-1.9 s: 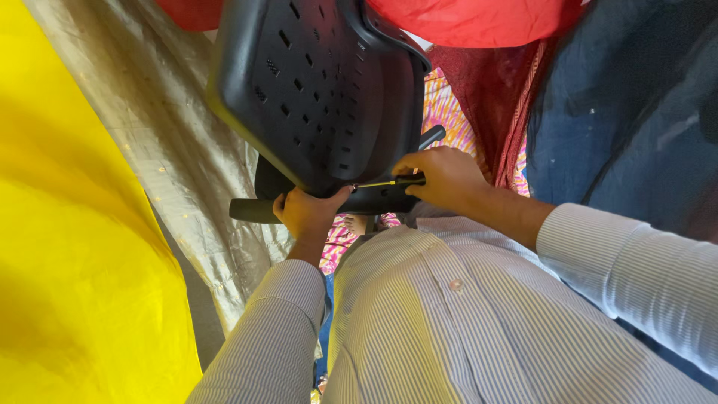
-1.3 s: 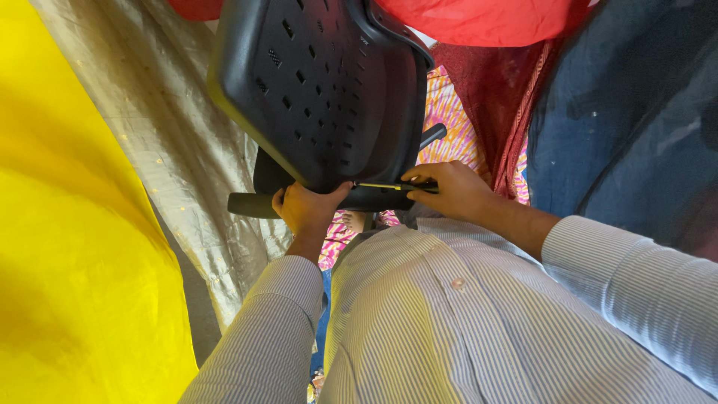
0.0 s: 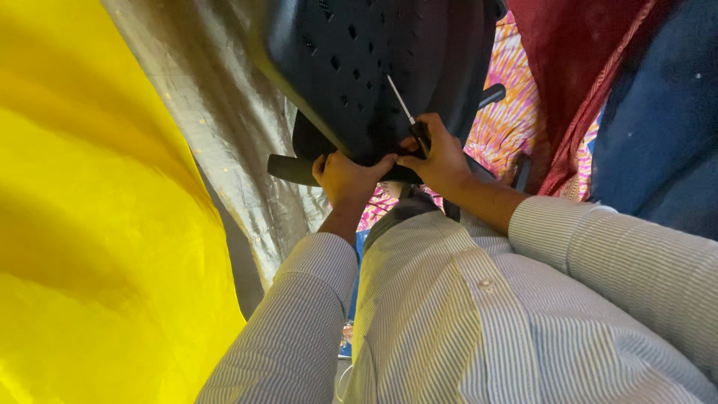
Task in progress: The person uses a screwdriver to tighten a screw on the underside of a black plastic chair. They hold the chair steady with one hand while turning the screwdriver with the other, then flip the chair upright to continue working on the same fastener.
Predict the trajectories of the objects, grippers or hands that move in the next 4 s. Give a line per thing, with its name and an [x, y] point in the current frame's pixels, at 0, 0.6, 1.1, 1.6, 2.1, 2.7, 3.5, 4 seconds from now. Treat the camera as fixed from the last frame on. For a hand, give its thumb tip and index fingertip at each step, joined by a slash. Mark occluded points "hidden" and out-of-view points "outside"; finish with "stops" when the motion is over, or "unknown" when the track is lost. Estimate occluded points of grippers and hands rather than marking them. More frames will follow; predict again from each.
black-handled screwdriver: [413, 122] [414, 122] [424, 127] [407, 135] [402, 134] [471, 148] [479, 155] [476, 154]
left hand: [396, 159]/[357, 152] [397, 159]/[360, 153] [398, 154]/[357, 131] [386, 145]/[349, 135] [377, 146]/[339, 136] [376, 144]/[336, 136] [371, 143]/[346, 140] [371, 142]/[345, 137]
right hand: [401, 159]/[416, 124] [408, 154]/[421, 124] [408, 148]/[416, 134] [390, 154]/[399, 140] [382, 161]/[397, 140] [484, 164]/[477, 144] [490, 168]/[484, 152] [487, 163]/[481, 150]

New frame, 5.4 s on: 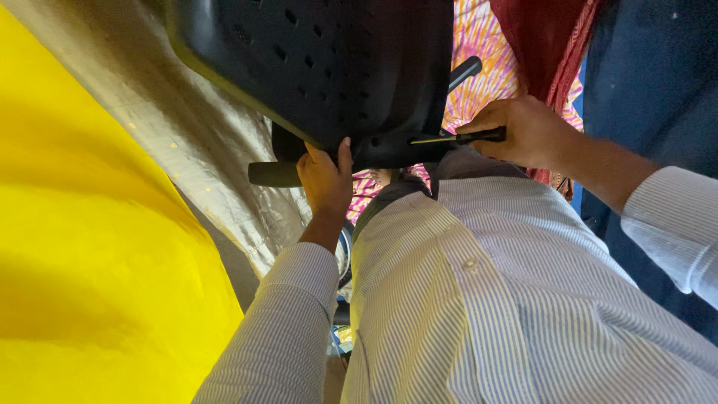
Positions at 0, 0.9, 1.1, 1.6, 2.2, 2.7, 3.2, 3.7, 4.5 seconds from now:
black-handled screwdriver: [459, 138] [458, 137] [457, 139] [454, 136] [454, 142] [454, 149] [452, 146] [434, 149] [447, 141]
left hand: [349, 141]/[323, 139] [349, 143]/[325, 142] [349, 143]/[324, 143] [348, 144]/[322, 144] [345, 143]/[316, 142] [346, 141]/[315, 140] [345, 141]/[320, 145] [345, 141]/[303, 140] [345, 144]/[319, 143]
right hand: [476, 150]/[460, 130] [475, 150]/[458, 132] [474, 150]/[458, 132] [465, 143]/[457, 131] [467, 146]/[462, 140] [457, 141]/[456, 141] [454, 134]/[442, 136] [464, 171]/[431, 160] [454, 141]/[452, 125]

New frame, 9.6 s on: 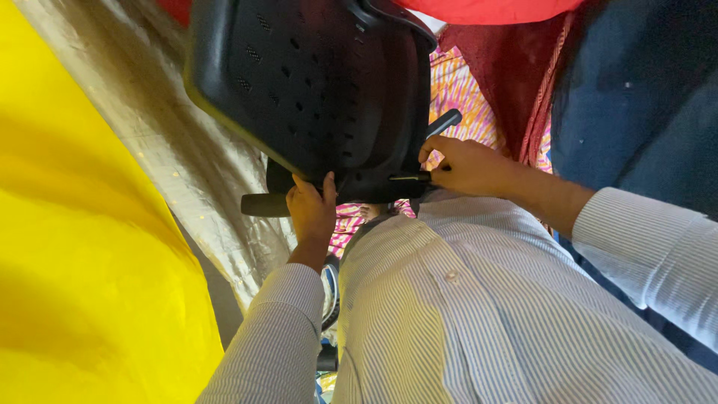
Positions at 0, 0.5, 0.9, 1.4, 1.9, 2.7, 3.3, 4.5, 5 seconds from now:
right hand: [433, 179]/[425, 162] [439, 161]/[434, 153] [442, 176]/[437, 160] [446, 186]/[432, 164] [447, 186]/[426, 146] [442, 184]/[434, 164] [441, 180]/[435, 162] [445, 183]/[439, 167] [447, 181]/[440, 162]

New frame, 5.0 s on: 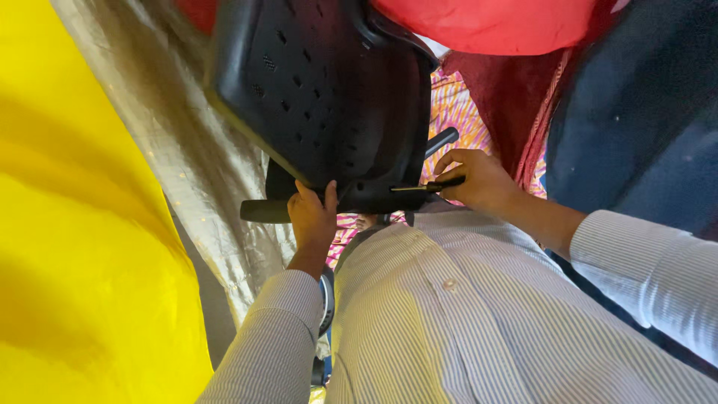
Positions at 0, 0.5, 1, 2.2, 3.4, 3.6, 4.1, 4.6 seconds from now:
left hand: [335, 185]/[298, 180] [337, 184]/[312, 185] [337, 184]/[305, 181] stops

